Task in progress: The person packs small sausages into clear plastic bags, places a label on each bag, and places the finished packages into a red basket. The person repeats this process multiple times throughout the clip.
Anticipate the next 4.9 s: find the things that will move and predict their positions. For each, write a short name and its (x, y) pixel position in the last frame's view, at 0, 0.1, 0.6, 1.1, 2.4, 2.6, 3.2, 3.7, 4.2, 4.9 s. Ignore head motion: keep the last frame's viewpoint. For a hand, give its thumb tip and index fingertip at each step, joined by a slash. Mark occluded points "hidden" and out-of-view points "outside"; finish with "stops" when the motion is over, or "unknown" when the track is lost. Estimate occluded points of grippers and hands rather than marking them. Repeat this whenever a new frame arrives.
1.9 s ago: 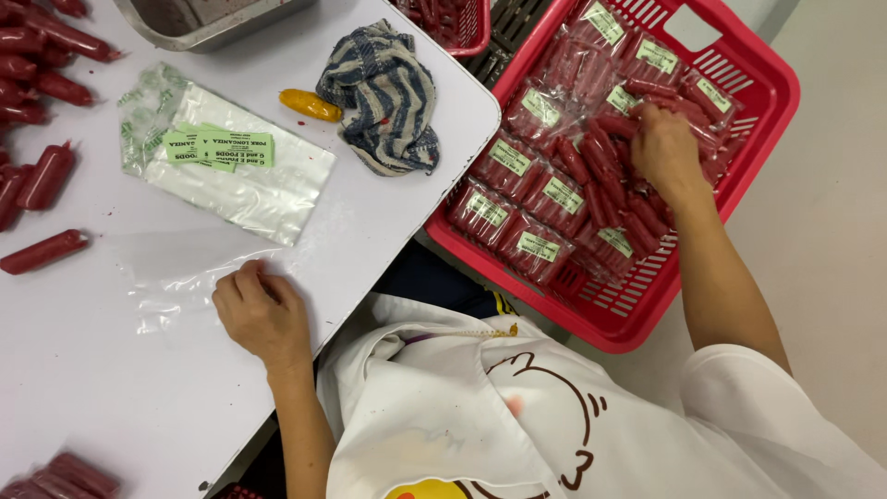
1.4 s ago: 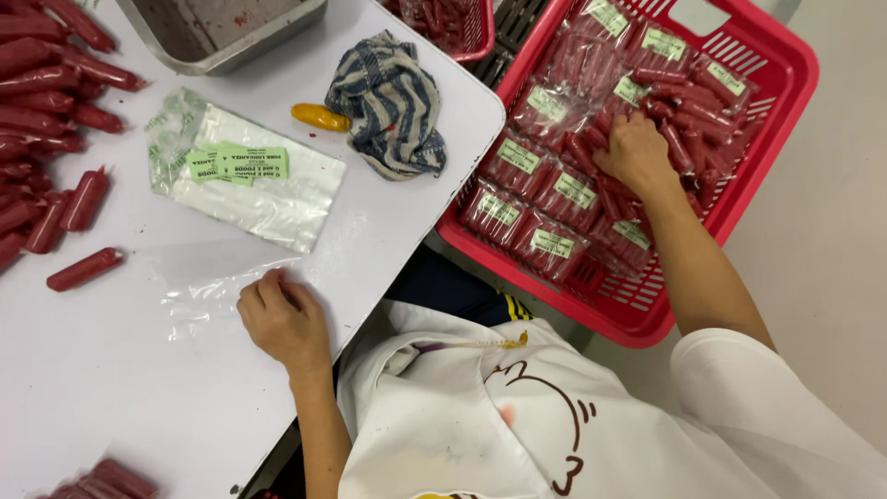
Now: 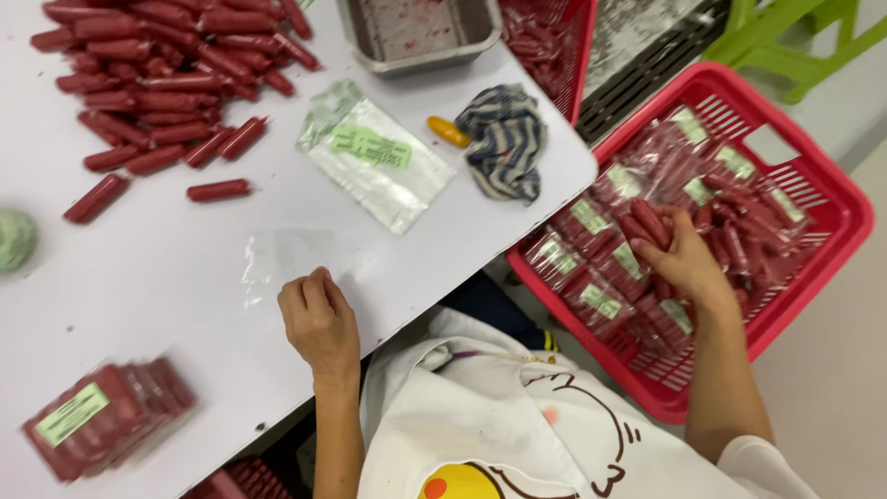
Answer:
clear plastic bag: (287, 266) (291, 264) (281, 306) (303, 273) (341, 284) (337, 288) (343, 284) (355, 277) (356, 276) (334, 280)
bunch of red sausages: (646, 225) (584, 233) (367, 271) (347, 252) (340, 285) (335, 289) (340, 285) (347, 283) (343, 282) (332, 280)
left hand: (316, 280)/(322, 278) (299, 284)/(303, 278) (336, 273)/(339, 263) (371, 275)/(371, 268) (322, 300)/(319, 300) (308, 299)/(310, 292) (337, 303)/(312, 292) (340, 296)/(315, 288) (338, 296)/(304, 281) (325, 286)/(294, 261)
right hand: (635, 246)/(658, 211) (586, 259)/(591, 215) (381, 279)/(366, 247) (379, 266)/(376, 245) (360, 272)/(344, 262) (377, 294)/(358, 278) (374, 270)/(365, 265) (410, 248)/(399, 241) (402, 255)/(412, 255) (360, 270)/(359, 267)

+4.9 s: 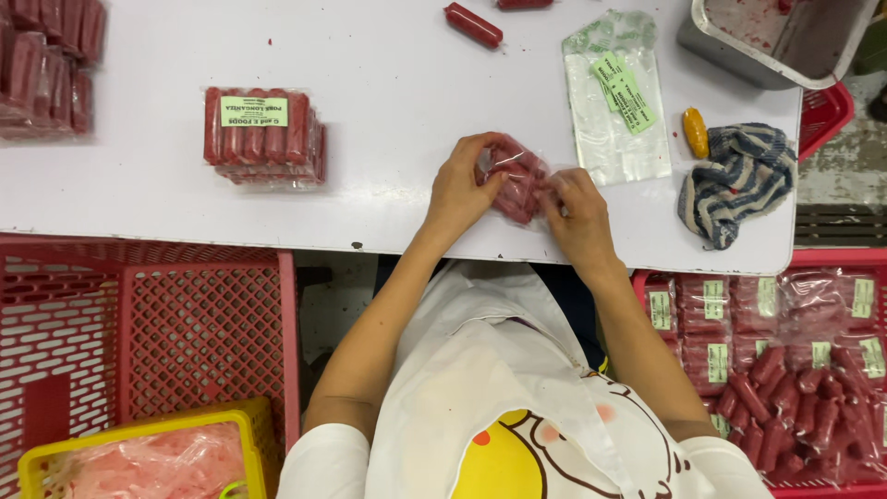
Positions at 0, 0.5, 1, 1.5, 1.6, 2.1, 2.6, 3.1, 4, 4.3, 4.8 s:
clear plastic bag: (516, 180) (516, 174) (516, 176) (520, 187) (519, 189) (511, 186) (508, 180) (511, 174) (504, 159) (500, 173) (490, 174)
bunch of red sausages: (514, 179) (515, 172) (514, 174) (510, 181) (509, 182) (500, 180) (501, 179) (508, 171) (503, 154) (499, 167) (490, 172)
single red sausage: hidden hidden hidden hidden (779, 358) (762, 311) (531, 187) hidden hidden hidden hidden
left hand: (506, 179)/(500, 138) (491, 171)/(485, 158) (493, 161)/(479, 156) (487, 171)/(483, 158) (483, 175)/(483, 160) (459, 179)/(461, 162) (482, 186)/(478, 157) (481, 149)/(481, 141) (522, 211)/(494, 189) (482, 232)/(482, 230) (508, 222)/(522, 202)
right hand: (541, 190)/(546, 187) (550, 202)/(537, 181) (558, 212)/(542, 182) (785, 372)/(806, 357) (780, 375)/(801, 366) (776, 313)/(793, 303) (546, 200)/(549, 183) (539, 222)/(536, 216) (539, 187)/(533, 165) (510, 214)/(519, 179) (529, 206)/(526, 168)

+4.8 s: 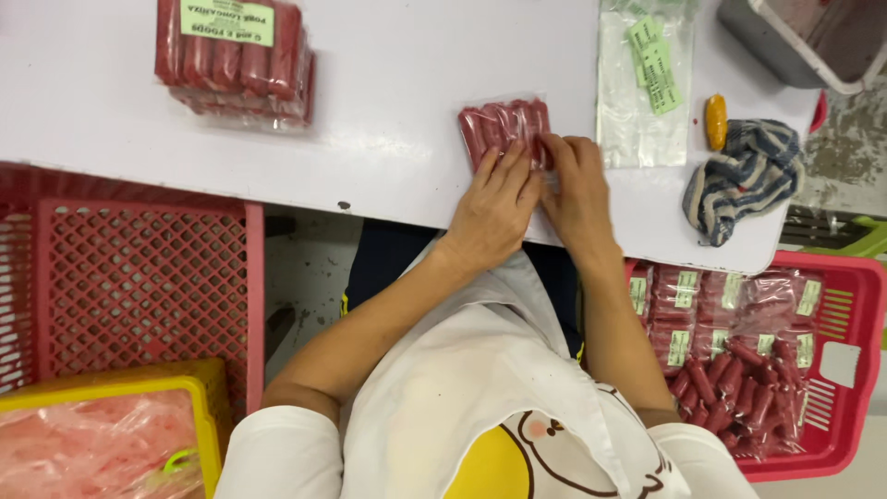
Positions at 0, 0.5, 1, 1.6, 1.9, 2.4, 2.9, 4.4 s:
clear plastic bag: (504, 136) (510, 124) (529, 115) (526, 123) (531, 122) (538, 153) (550, 148) (498, 92)
bunch of red sausages: (504, 133) (510, 118) (528, 111) (524, 117) (530, 117) (534, 148) (547, 144) (499, 88)
green paper label: hidden hidden (663, 73) (660, 122) (552, 226) (547, 161) (560, 149) hidden
left hand: (522, 194)/(540, 173) (555, 128)/(559, 130) (557, 150)/(577, 142) (552, 201)/(547, 189) (564, 198)/(566, 190) (580, 215)/(595, 202) (541, 141)/(542, 126) (511, 76)/(511, 84)
right hand: (537, 177)/(544, 134) (569, 198)/(564, 197) (674, 86)/(699, 52) (676, 118)/(673, 127) (563, 214)/(558, 221) (565, 166)/(559, 182) (579, 247)/(572, 209) (522, 134)/(522, 107)

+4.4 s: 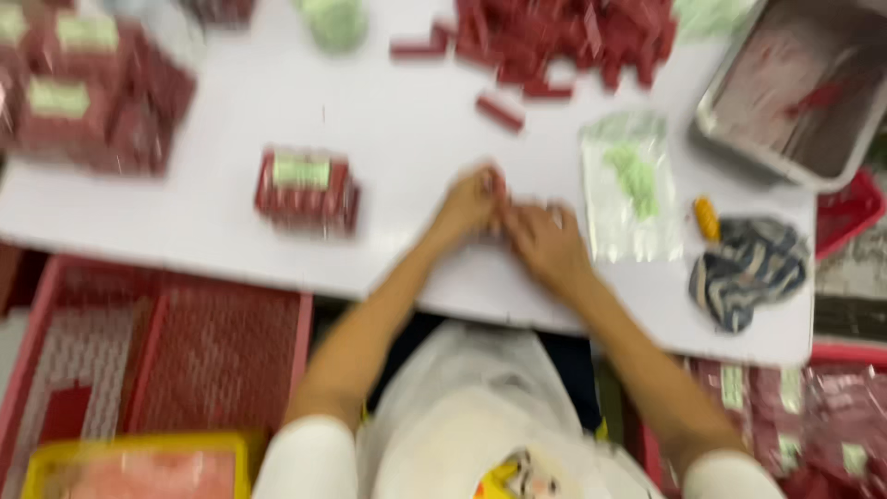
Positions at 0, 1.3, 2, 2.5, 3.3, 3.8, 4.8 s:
clear plastic bag: (495, 201) (307, 152) (187, 185) outside (4, 146) hidden hidden
bunch of red sausages: (495, 198) (307, 157) (187, 190) outside (3, 150) hidden hidden
green paper label: hidden (300, 141) (176, 172) outside (5, 130) hidden hidden
stack of labeled sausage packs: (305, 190) (305, 190) (206, 212) (30, 190) (38, 166) hidden hidden
clear plastic bag: hidden hidden hidden hidden hidden (618, 193) (661, 216)
right hand: (512, 233)/(506, 212) (299, 164)/(314, 144) (183, 186)/(213, 206) outside/(40, 182) (144, 201)/(139, 200) (520, 228)/(515, 217) (666, 303)/(658, 280)

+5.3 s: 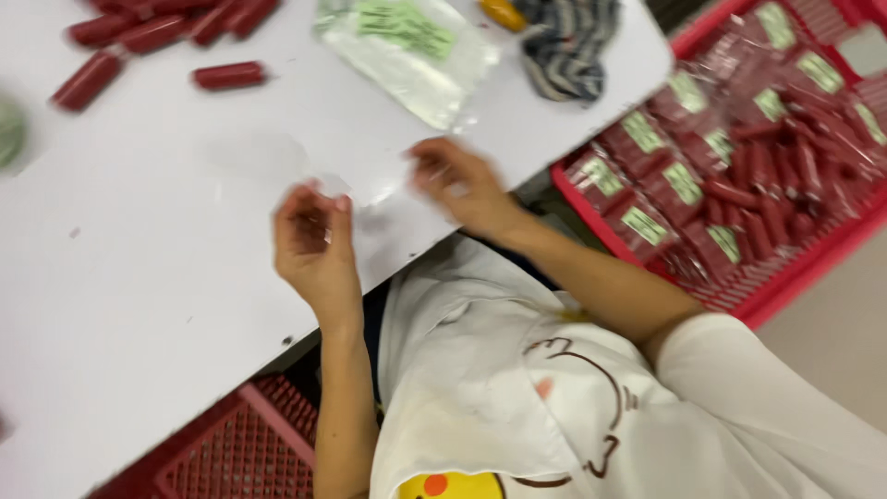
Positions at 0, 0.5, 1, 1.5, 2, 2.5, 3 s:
clear plastic bag: (363, 187) (355, 135) (412, 134) (392, 120) (235, 173) (239, 193) hidden
unlabeled bag of sausages: (732, 62) (732, 62) (732, 62) (753, 64) (562, 118) (328, 183) (338, 167)
left hand: (343, 198)/(319, 193) (389, 145)/(392, 126) (439, 150)/(447, 140) (429, 146)/(436, 136) (272, 181)/(271, 185) (325, 230)/(309, 218) (285, 158)/(257, 122)
right hand: (425, 173)/(418, 158) (661, 157)/(647, 141) (790, 98)/(800, 76) (770, 110)/(777, 97) (769, 71)/(764, 82) (398, 197)/(385, 183) (474, 190)/(469, 179)

